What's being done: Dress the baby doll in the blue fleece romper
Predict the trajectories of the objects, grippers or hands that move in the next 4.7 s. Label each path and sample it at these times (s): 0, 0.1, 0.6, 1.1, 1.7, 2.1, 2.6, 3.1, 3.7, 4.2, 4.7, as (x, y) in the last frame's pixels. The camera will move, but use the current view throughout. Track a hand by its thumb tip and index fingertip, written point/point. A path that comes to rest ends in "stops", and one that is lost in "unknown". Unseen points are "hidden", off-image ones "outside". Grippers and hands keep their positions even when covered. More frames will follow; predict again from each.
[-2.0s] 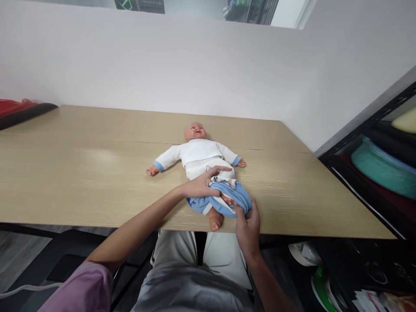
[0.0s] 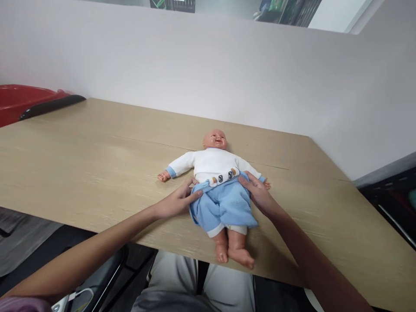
baby doll: (217, 176) (216, 174) (217, 170) (219, 170) stops
blue fleece romper: (222, 202) (219, 198) (216, 187) (217, 186) (217, 188) (217, 188) (218, 183) (220, 189) (220, 186) stops
left hand: (205, 193)/(202, 191) (205, 189)/(200, 185) (206, 169)/(203, 170) (207, 166)/(200, 166) (209, 169)/(204, 165) (208, 169)/(206, 164) (216, 152)/(212, 151) (207, 173)/(201, 171) (206, 169)/(201, 169) (203, 161)/(203, 164) (199, 172)/(198, 171)
right hand: (238, 178)/(235, 177) (235, 173)/(231, 173) (236, 167)/(237, 170) (234, 170)/(236, 174) (235, 169)/(235, 166) (236, 172)/(237, 165) (232, 159)/(233, 159) (235, 174)/(236, 176) (238, 173)/(237, 173) (247, 166)/(234, 167) (242, 180)/(239, 182)

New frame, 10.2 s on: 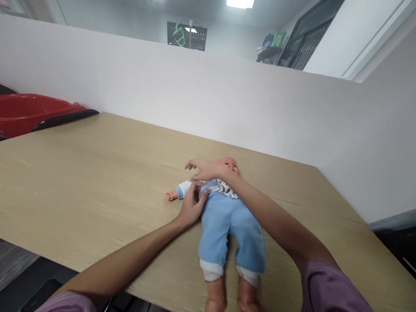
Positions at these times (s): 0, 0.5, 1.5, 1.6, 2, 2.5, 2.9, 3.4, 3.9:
left hand: (208, 190)/(204, 191) (211, 195)/(209, 197) (203, 182)/(198, 185) (203, 180)/(198, 184) (204, 181)/(197, 183) (203, 195)/(196, 186) (207, 191)/(197, 187) (199, 195)/(199, 188) (186, 181)/(183, 176)
right hand: (192, 180)/(186, 173) (190, 180)/(188, 173) (206, 186)/(199, 186) (205, 186)/(198, 187) (205, 179)/(205, 181) (200, 177)/(199, 175) (204, 175)/(199, 170) (199, 177)/(201, 175) unknown

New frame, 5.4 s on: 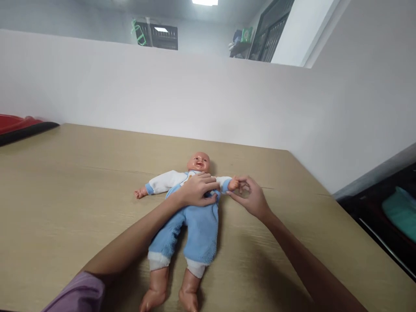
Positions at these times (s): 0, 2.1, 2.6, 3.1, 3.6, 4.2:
blue fleece romper: (189, 219) (191, 218) (191, 217) (190, 217) (195, 219) (201, 218)
left hand: (215, 196)/(217, 195) (201, 173)/(204, 171) (204, 174)/(204, 169) (175, 192)/(174, 191) (176, 193)/(171, 201) (179, 190)/(175, 196)
right hand: (227, 194)/(233, 186) (210, 174)/(208, 180) (228, 195)/(222, 186) (210, 202)/(212, 201) (212, 198)/(212, 194) (215, 191)/(216, 194)

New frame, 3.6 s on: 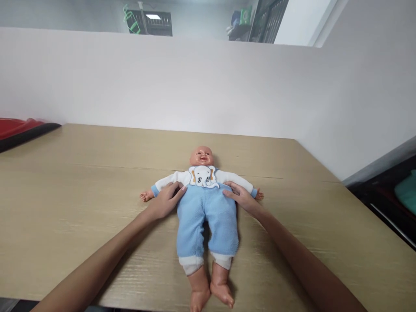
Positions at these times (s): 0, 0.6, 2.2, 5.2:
baby doll: (205, 193) (210, 193) (219, 193) hidden
blue fleece romper: (207, 211) (212, 211) (212, 217) (189, 200)
left hand: (187, 188)/(181, 196) (188, 185)/(185, 191) (230, 151)/(225, 149) unknown
right hand: (223, 191)/(221, 187) (225, 183)/(225, 187) (234, 208)/(237, 199) (219, 192)/(220, 192)

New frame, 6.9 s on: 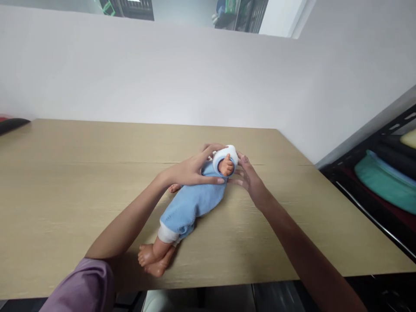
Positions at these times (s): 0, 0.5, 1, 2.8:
baby doll: (205, 186) (218, 183) (219, 185) (236, 213)
blue fleece romper: (194, 200) (216, 202) (219, 200) (242, 240)
left hand: (223, 184)/(232, 149) (208, 161)/(211, 156) (197, 165)/(190, 167) (219, 213)/(207, 191)

